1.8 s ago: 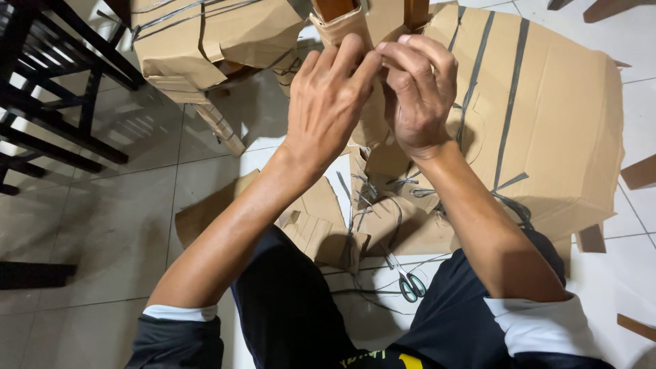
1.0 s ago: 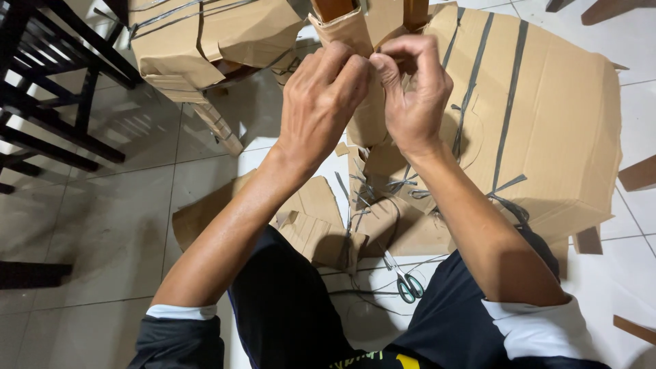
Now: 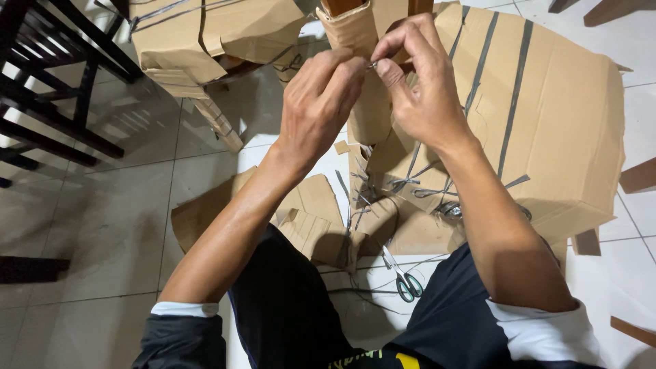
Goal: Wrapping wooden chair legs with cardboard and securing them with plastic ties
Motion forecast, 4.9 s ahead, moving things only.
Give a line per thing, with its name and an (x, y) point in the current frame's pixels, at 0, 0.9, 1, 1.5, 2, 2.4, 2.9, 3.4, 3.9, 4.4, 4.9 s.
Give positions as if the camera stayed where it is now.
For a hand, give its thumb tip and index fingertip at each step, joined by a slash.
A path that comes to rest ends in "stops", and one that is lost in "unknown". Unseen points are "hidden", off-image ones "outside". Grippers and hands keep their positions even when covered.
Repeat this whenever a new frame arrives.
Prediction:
left hand: (355, 67)/(359, 71) (365, 68)/(359, 66) (363, 67)/(358, 64) (361, 67)/(358, 68) (356, 70)/(360, 68) (364, 71)/(362, 70) (358, 70)/(357, 77) (353, 98)/(335, 76) (286, 177)/(280, 167) (292, 246)/(279, 240) (346, 250)/(337, 242)
right hand: (375, 57)/(377, 59) (376, 62)/(374, 60) (374, 60)/(373, 61) (370, 63)/(375, 62) (372, 61)/(377, 62) (369, 61)/(373, 60) (376, 54)/(390, 52) (424, 37)/(428, 29) (338, 224)/(331, 221) (379, 264)/(393, 253) (387, 284)/(394, 276)

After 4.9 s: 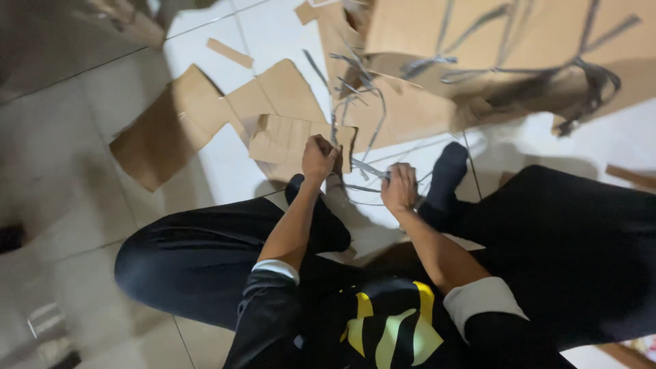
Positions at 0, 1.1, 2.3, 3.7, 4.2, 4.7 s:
long grey plastic tie: (361, 189) (371, 199) (341, 142) hidden outside outside
left hand: (333, 150)/(321, 142) (333, 185)/(336, 171) (256, 122)/(258, 129) outside outside outside
right hand: (383, 177)/(391, 167) (415, 190)/(415, 180) (419, 150)/(415, 152) outside outside outside

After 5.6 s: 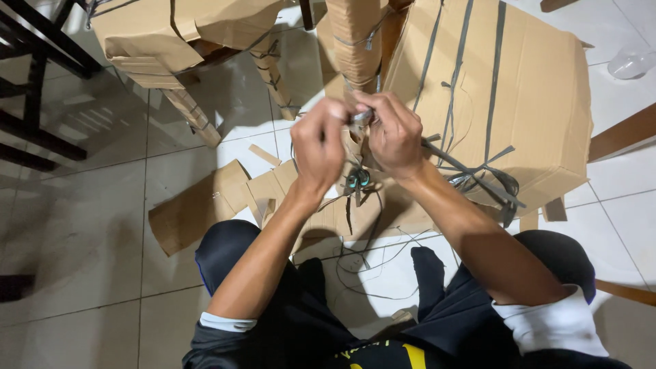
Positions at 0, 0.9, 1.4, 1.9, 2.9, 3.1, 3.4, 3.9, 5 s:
long grey plastic tie: (359, 116) (368, 80) (360, 88) (364, 87) (358, 81) (361, 83) (360, 79) (352, 97) (362, 120)
left hand: (342, 103)/(356, 116) (322, 82)/(320, 96) unknown
right hand: (360, 103)/(352, 95) (408, 70)/(392, 73) (372, 42)/(366, 52) (394, 39)/(381, 40) (422, 13)/(410, 27) (416, 1)/(410, 18) (432, 9)/(417, 31) (365, 88)/(353, 81) (363, 113)/(360, 112)

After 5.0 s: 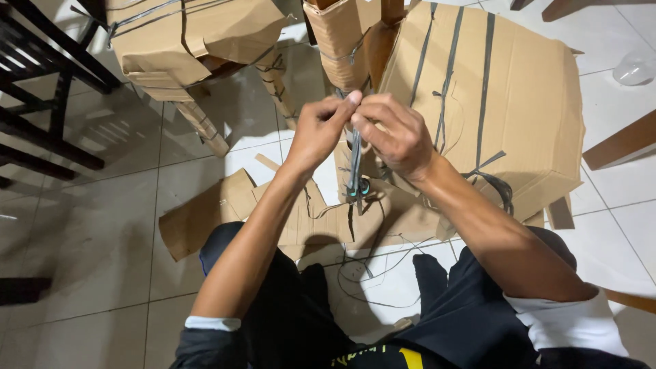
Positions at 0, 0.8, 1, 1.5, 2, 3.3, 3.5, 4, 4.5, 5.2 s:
long grey plastic tie: (355, 128) (356, 93) (356, 91) (357, 89) (341, 91) (360, 86) (360, 85) (360, 95) stops
left hand: (359, 97)/(356, 122) (284, 98)/(288, 116) (286, 86)/(288, 102) (293, 98)/(299, 112) (390, 122)/(388, 127) (355, 100)/(355, 94) (356, 98)/(355, 96) (336, 112)/(311, 108) (360, 107)/(351, 102) (346, 115)/(343, 113)
right hand: (355, 121)/(352, 120) (398, 69)/(398, 72) (395, 77)/(385, 85) (376, 83)/(377, 82) (356, 106)/(351, 100) (359, 99)/(357, 91) (363, 99)/(359, 91) (369, 104)/(365, 106) (357, 96)/(363, 107) (376, 79)/(378, 86)

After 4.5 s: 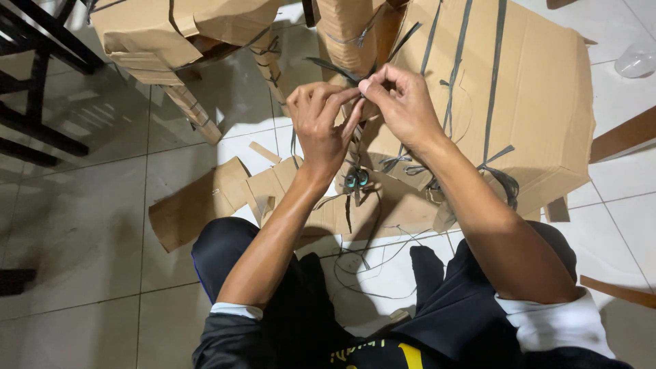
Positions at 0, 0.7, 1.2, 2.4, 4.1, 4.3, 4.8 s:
cardboard-wrapped wooden chair: (468, 97) (468, 97) (468, 97) (467, 124) (422, 125) (426, 124) (429, 121)
black and teal scissors: (356, 179) (356, 179) (356, 179) (356, 179) (356, 179) (362, 162) (364, 192)
left hand: (364, 96)/(354, 90) (348, 104)/(346, 101) (337, 101)/(338, 99) (383, 100)/(343, 64) unknown
right hand: (360, 83)/(367, 95) (383, 65)/(384, 73) (399, 55)/(393, 76) (569, 92)/(566, 102) (486, 140)/(467, 131) (496, 150)/(477, 142) (499, 156)/(487, 145)

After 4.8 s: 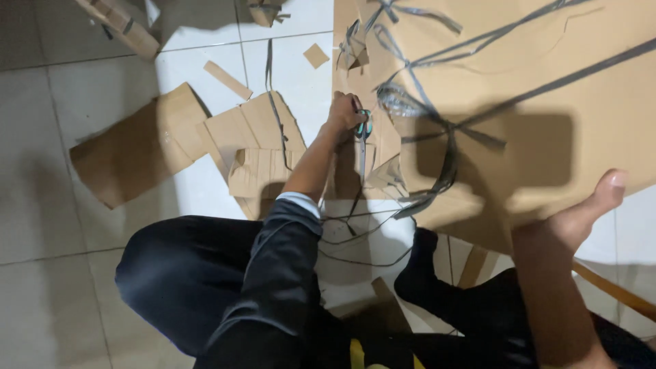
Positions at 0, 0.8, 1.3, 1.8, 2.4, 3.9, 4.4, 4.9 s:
cardboard-wrapped wooden chair: (523, 97) (538, 203) stops
black and teal scissors: (363, 138) (337, 218) (332, 227) (359, 237) (365, 231) (210, 170) stops
grey plastic tie strand: (289, 227) (289, 227) (289, 227) hidden hidden (333, 134) (326, 139) (318, 135)
thin frayed plastic strand: (357, 215) (357, 215) (357, 215) (357, 215) (357, 215) (357, 215) (365, 198) (370, 183)
left hand: (364, 115)/(358, 108) (340, 153)/(339, 144) (298, 134)/(295, 119) (360, 179)/(359, 164) (366, 174)/(363, 160) (320, 170)/(318, 165) (313, 168)/(314, 159) (311, 162)/(310, 159)
right hand: (618, 178)/(582, 136) (397, 196)/(415, 145) (386, 190)/(394, 174) (389, 180)/(385, 183) (398, 167)/(389, 184) (352, 231)/(349, 209) (362, 223)/(357, 216) (353, 203)/(354, 203)

